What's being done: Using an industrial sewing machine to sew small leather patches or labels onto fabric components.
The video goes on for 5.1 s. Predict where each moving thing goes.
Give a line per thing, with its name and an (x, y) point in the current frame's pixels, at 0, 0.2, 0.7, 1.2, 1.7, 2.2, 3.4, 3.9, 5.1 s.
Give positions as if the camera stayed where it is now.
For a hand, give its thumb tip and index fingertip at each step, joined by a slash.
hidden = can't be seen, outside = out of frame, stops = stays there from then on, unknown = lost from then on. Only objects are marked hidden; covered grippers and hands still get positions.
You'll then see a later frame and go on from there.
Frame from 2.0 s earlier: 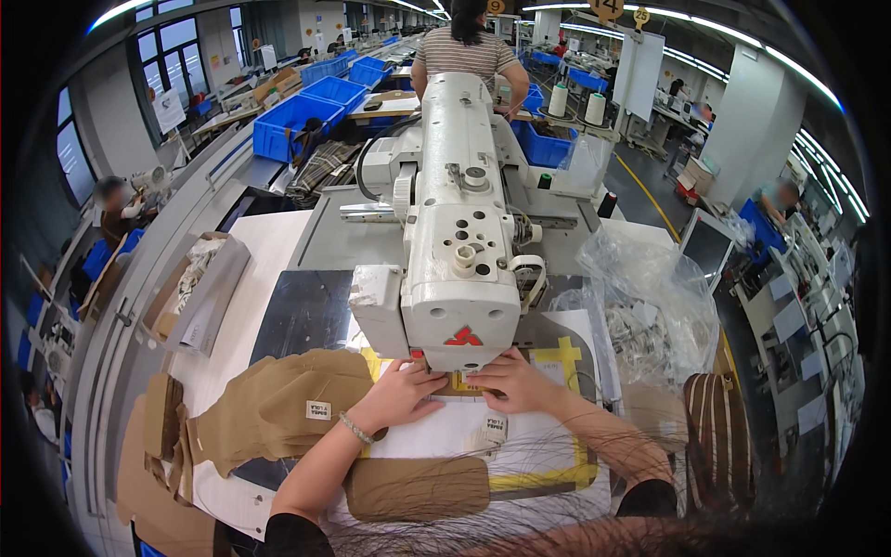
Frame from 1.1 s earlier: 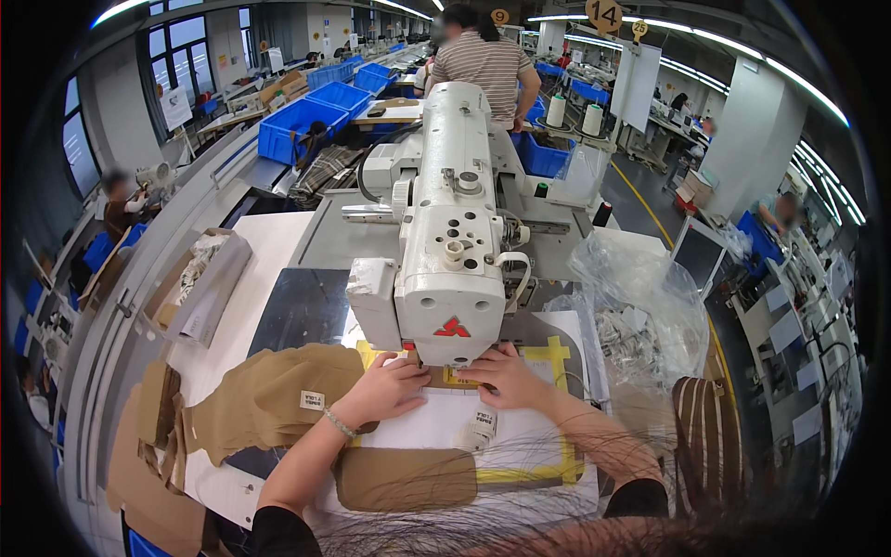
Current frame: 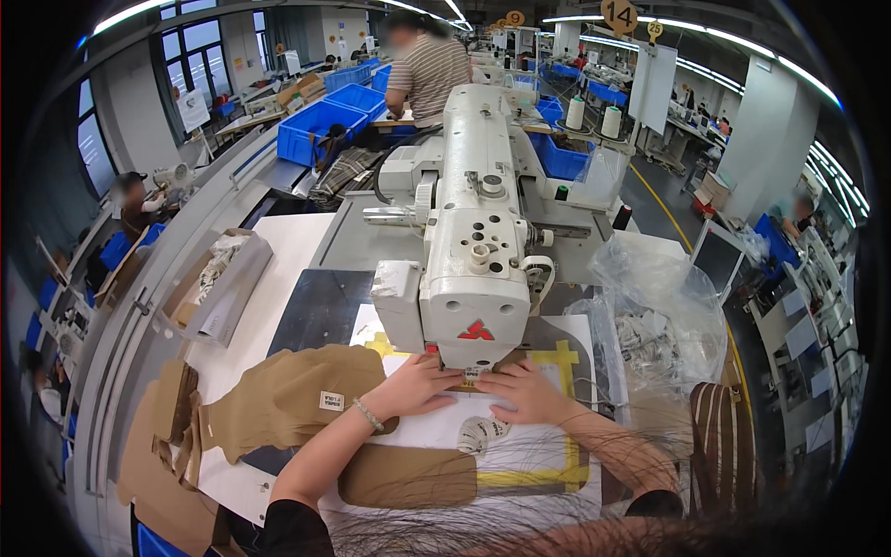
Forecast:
tan fabric panel with white label: (469, 382) (467, 382) (469, 385) (470, 385) (465, 379) (466, 376) (469, 374) (381, 384) (367, 391)
black and green thread snips: hidden hidden hidden hidden hidden hidden hidden (583, 418) (440, 373)
left hand: (450, 402)/(460, 381) (450, 402)/(462, 382) (454, 403)/(468, 382) (454, 404)/(467, 384) (454, 396)/(466, 375) (452, 392)/(464, 373) (439, 372)/(430, 357) (355, 408)/(348, 391) (332, 411)/(327, 396)
right hand: (493, 410)/(480, 385) (488, 413)/(476, 388) (488, 413)/(481, 390) (488, 413)/(482, 390) (489, 410)/(488, 392) (489, 404)/(492, 392) (523, 386)/(524, 383) (578, 428)/(590, 413) (456, 391)/(447, 375)

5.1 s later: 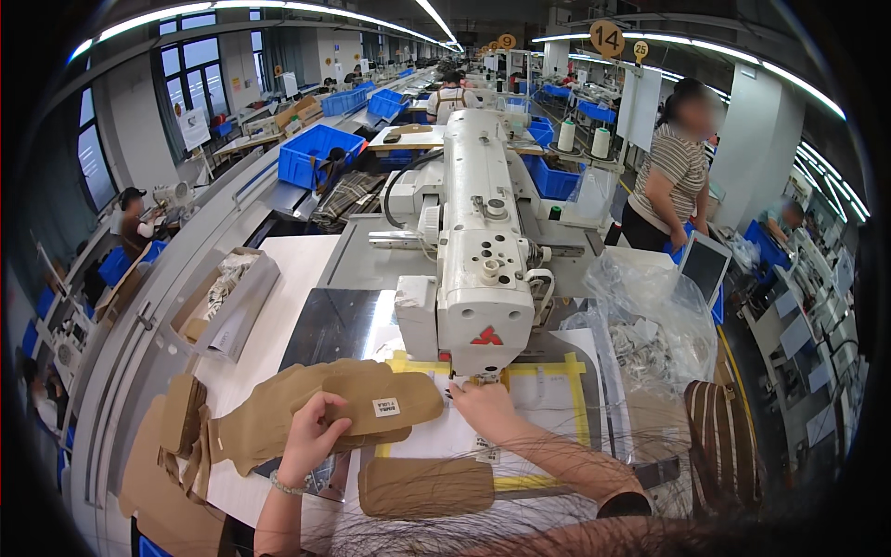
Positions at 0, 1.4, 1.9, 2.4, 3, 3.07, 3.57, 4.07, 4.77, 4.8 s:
tan fabric panel with white label: (379, 402) (342, 399) stops
black and green thread snips: (452, 379) (582, 408) stops
left hand: (346, 422)/(342, 407) (472, 447)/(483, 422) (526, 448)/(532, 423) (520, 436)/(522, 422) (450, 395)/(454, 391) (452, 393)/(453, 389) (459, 386)/(456, 375) (460, 438)/(473, 403) (469, 436)/(476, 398) (469, 436)/(477, 398)
right hand: (463, 402)/(453, 387) (561, 452)/(564, 444) (537, 449)/(533, 442) (538, 450)/(543, 448) (526, 427)/(524, 407) (516, 429)/(511, 407) (498, 426)/(489, 400) (505, 422)/(497, 405) (512, 417)/(500, 405) (513, 417)/(500, 405)

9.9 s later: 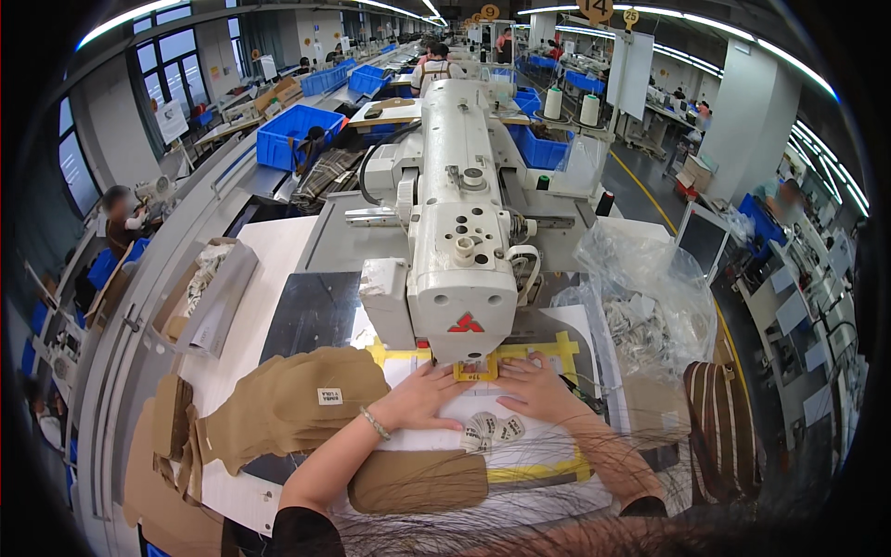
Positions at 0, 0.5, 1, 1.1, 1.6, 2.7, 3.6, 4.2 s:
tan fabric panel: (418, 480) (418, 480) (418, 480) (418, 480) (418, 479) (417, 479) (464, 368) (467, 370)
bunch of white printed labels: (491, 430) (491, 430) (485, 427) (488, 424) (498, 417) (505, 419) stops
left hand: (461, 426)/(473, 379) (461, 424)/(471, 378) (442, 424)/(454, 391) (436, 431)/(448, 399) (445, 470)/(456, 446) (373, 489)/(373, 466) (424, 367)/(428, 360) (423, 370)/(424, 360)
right hand: (500, 405)/(495, 381) (497, 409)/(492, 387) (479, 448)/(470, 437) (482, 442)/(476, 432) (489, 439)/(481, 429) (475, 490)/(453, 468) (521, 360)/(513, 347) (520, 365)/(512, 354)

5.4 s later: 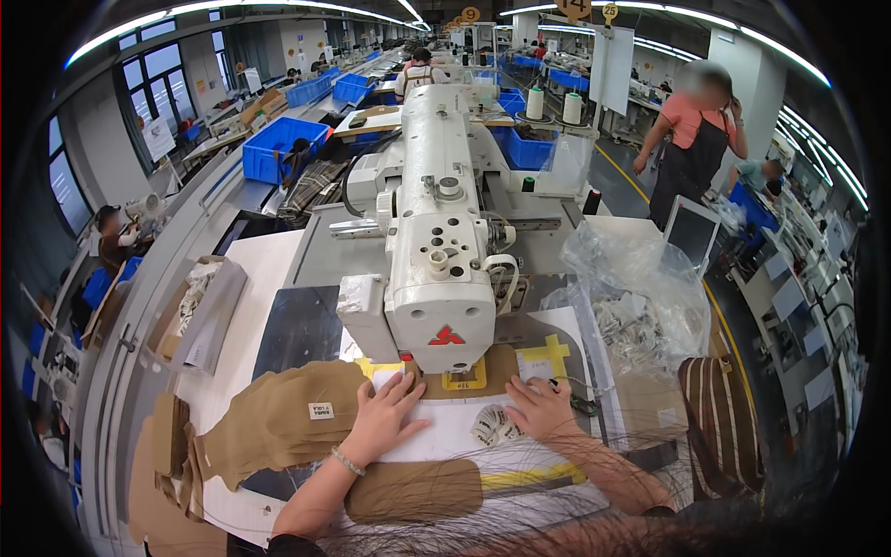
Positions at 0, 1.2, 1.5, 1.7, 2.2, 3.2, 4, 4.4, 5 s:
small white printed label: hidden hidden hidden hidden (508, 427) (461, 378) stops
left hand: (427, 422)/(419, 387) (422, 422)/(415, 389) (422, 420)/(416, 390) (422, 418)/(415, 389) (434, 428)/(434, 399) (447, 406)/(455, 387) (449, 406)/(457, 382) (441, 405)/(448, 380) (446, 404)/(447, 376)
right hand: (508, 411)/(511, 387) (512, 411)/(514, 388) (513, 410)/(514, 388) (514, 419)/(519, 394) (520, 434)/(521, 428) (476, 386)/(470, 380) (481, 393)/(465, 383) stops

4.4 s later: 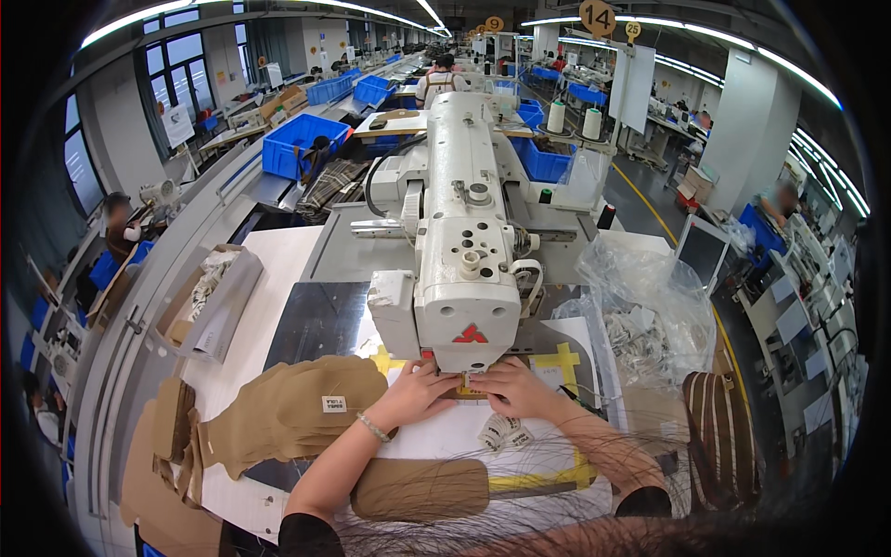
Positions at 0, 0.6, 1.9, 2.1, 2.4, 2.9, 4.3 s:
left hand: (452, 406)/(460, 382) (457, 405)/(460, 378) (437, 413)/(439, 386) (427, 412)/(429, 389) (421, 411)/(420, 390) (435, 414)/(441, 385) (449, 405)/(460, 386)

